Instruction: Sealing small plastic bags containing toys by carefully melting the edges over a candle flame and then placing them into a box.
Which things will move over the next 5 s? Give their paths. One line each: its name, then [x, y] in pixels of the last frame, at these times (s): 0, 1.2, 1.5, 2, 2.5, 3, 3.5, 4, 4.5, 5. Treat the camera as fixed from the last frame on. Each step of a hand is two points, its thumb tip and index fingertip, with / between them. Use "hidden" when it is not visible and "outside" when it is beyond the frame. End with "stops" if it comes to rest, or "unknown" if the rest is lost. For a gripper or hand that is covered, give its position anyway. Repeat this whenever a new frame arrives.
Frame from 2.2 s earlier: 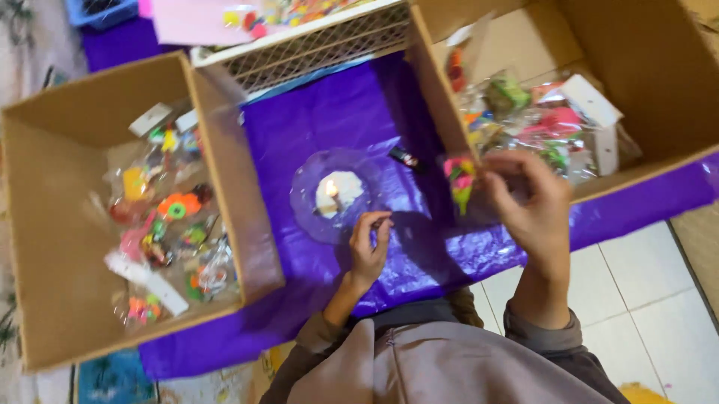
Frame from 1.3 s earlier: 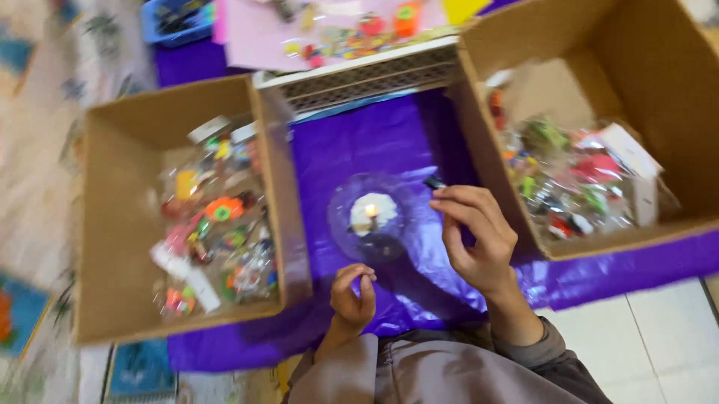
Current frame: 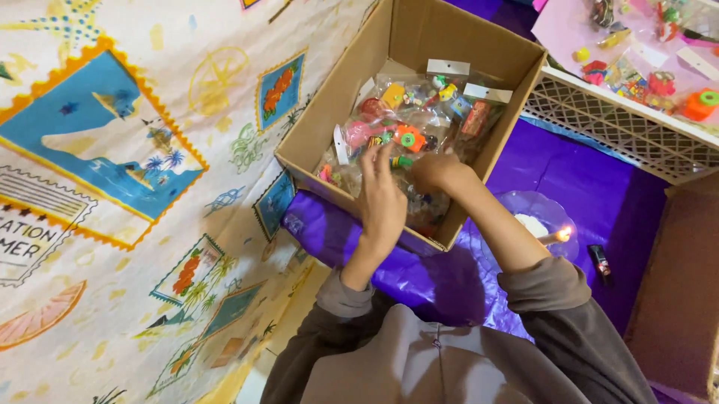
clear bag with small green, orange, blue and pink toys: [422, 204] [428, 203] [460, 227] [558, 251] [568, 287] [554, 296] [566, 298] [562, 280] [575, 280] [572, 276]
left hand: [386, 183]/[391, 145] [392, 173]/[384, 147] [437, 196]/[449, 192] [539, 233]/[552, 231] [567, 264]/[579, 257] [546, 266]/[545, 264] [561, 273]/[552, 252] [546, 250]/[545, 243] [560, 270]/[567, 258] [558, 258]/[558, 254]
right hand: [421, 187]/[422, 183] [434, 178]/[422, 181] [483, 201]/[476, 155] [571, 256]/[587, 227] [595, 282]/[597, 276] [591, 286]/[596, 278] [604, 284]/[610, 278] [590, 282]/[599, 273] [603, 283]/[610, 272] [600, 274]/[600, 274]

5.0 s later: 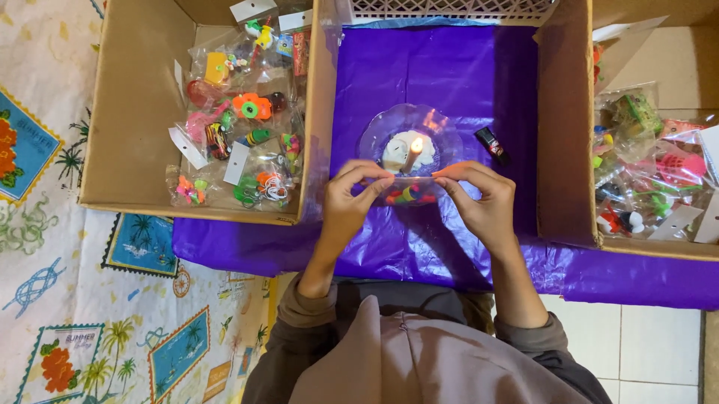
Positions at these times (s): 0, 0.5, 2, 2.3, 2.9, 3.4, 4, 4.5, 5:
clear bag with small green, orange, blue and pink toys: [411, 191] [411, 194] [420, 190] [421, 196] [427, 201] [425, 195] [414, 190] [404, 185] [392, 188]
left hand: [391, 179]/[390, 175] [391, 181]/[391, 177] [416, 180]/[417, 182] [419, 184]/[418, 183] [405, 181]/[405, 180] [394, 177]/[391, 162] [382, 170]/[382, 170] [371, 164]/[373, 168] [357, 170]/[361, 173]
right hand: [436, 176]/[435, 176] [436, 174]/[436, 161] [428, 180]/[426, 175] [432, 179]/[432, 178] [454, 168]/[450, 171] [459, 166]/[453, 170] [449, 165]/[444, 169] [434, 163]/[430, 167] [421, 161]/[420, 165]

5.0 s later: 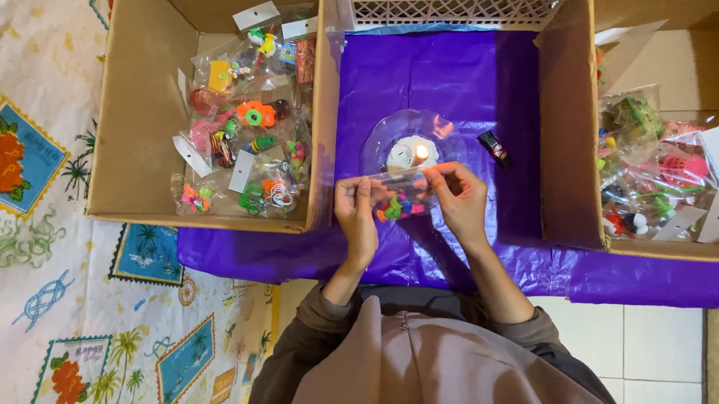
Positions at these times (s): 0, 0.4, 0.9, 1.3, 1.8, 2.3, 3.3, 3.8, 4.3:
left hand: [363, 179]/[367, 182] [358, 175]/[361, 177] [358, 173]/[361, 176] [358, 172]/[361, 175] [359, 171]/[361, 174] [363, 169]/[366, 172] [374, 166]/[377, 171] [366, 167]/[370, 172] [373, 166]/[376, 170]
right hand: [428, 169]/[426, 173] [422, 164]/[421, 167] [418, 162]/[419, 165] [420, 162]/[422, 165] [421, 160]/[424, 163] [426, 159]/[429, 160] stops

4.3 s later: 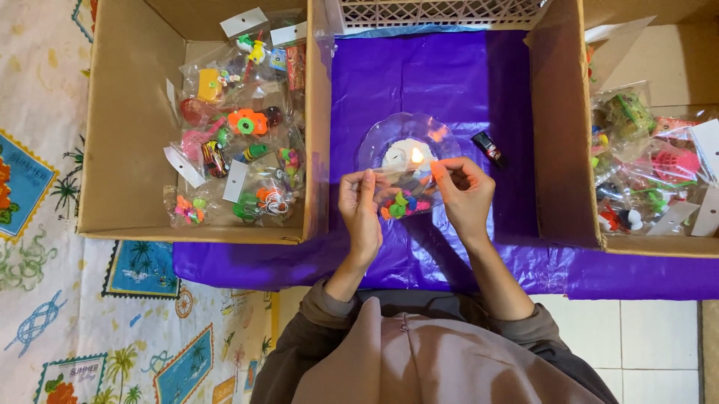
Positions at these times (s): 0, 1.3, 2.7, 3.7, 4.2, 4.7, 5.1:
right hand: [428, 163]/[428, 165] [423, 186]/[421, 185] [438, 177]/[428, 177] [437, 162]/[428, 175] stops

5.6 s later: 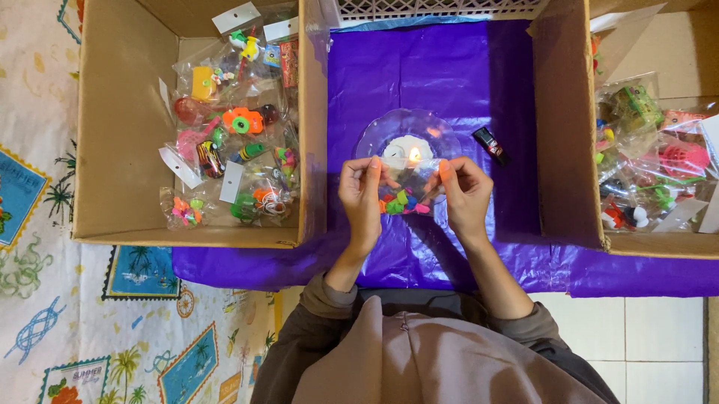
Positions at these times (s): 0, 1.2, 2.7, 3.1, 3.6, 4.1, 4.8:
left hand: [374, 160]/[374, 163] [383, 174]/[382, 175] [380, 171]/[381, 173] [378, 160]/[379, 165] [378, 155]/[378, 161] [381, 156]/[381, 162] [394, 157]/[394, 163]
right hand: [443, 159]/[437, 176] [429, 181]/[429, 190] [428, 181]/[425, 184] [428, 169]/[424, 180] [429, 161]/[423, 174] [436, 162]/[432, 175] [445, 164]/[441, 180]

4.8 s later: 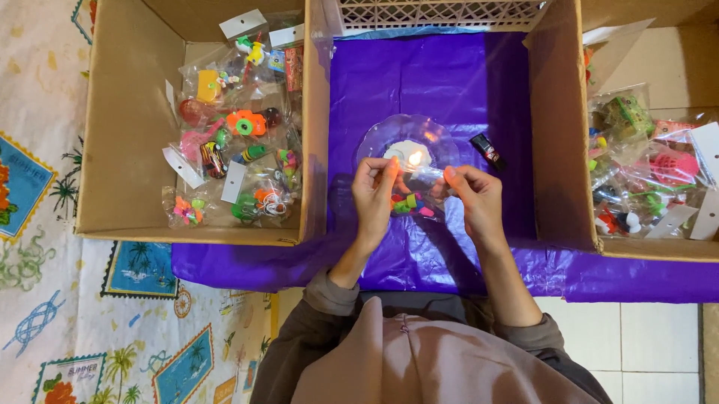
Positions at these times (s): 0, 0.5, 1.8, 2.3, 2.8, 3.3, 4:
clear bag with small green, orange, blue and pink toys: [418, 192] [416, 192] [412, 208] [410, 204] [410, 197] stops
left hand: [393, 160]/[393, 166] [391, 159]/[392, 163] [414, 187]/[409, 180] [405, 181]/[404, 180] [391, 165]/[393, 168] [391, 160]/[392, 168] [399, 162]/[399, 167]
right hand: [443, 167]/[439, 183] [444, 167]/[439, 182] [427, 189]/[428, 187] [424, 190]/[424, 181] [429, 177]/[428, 179] stops

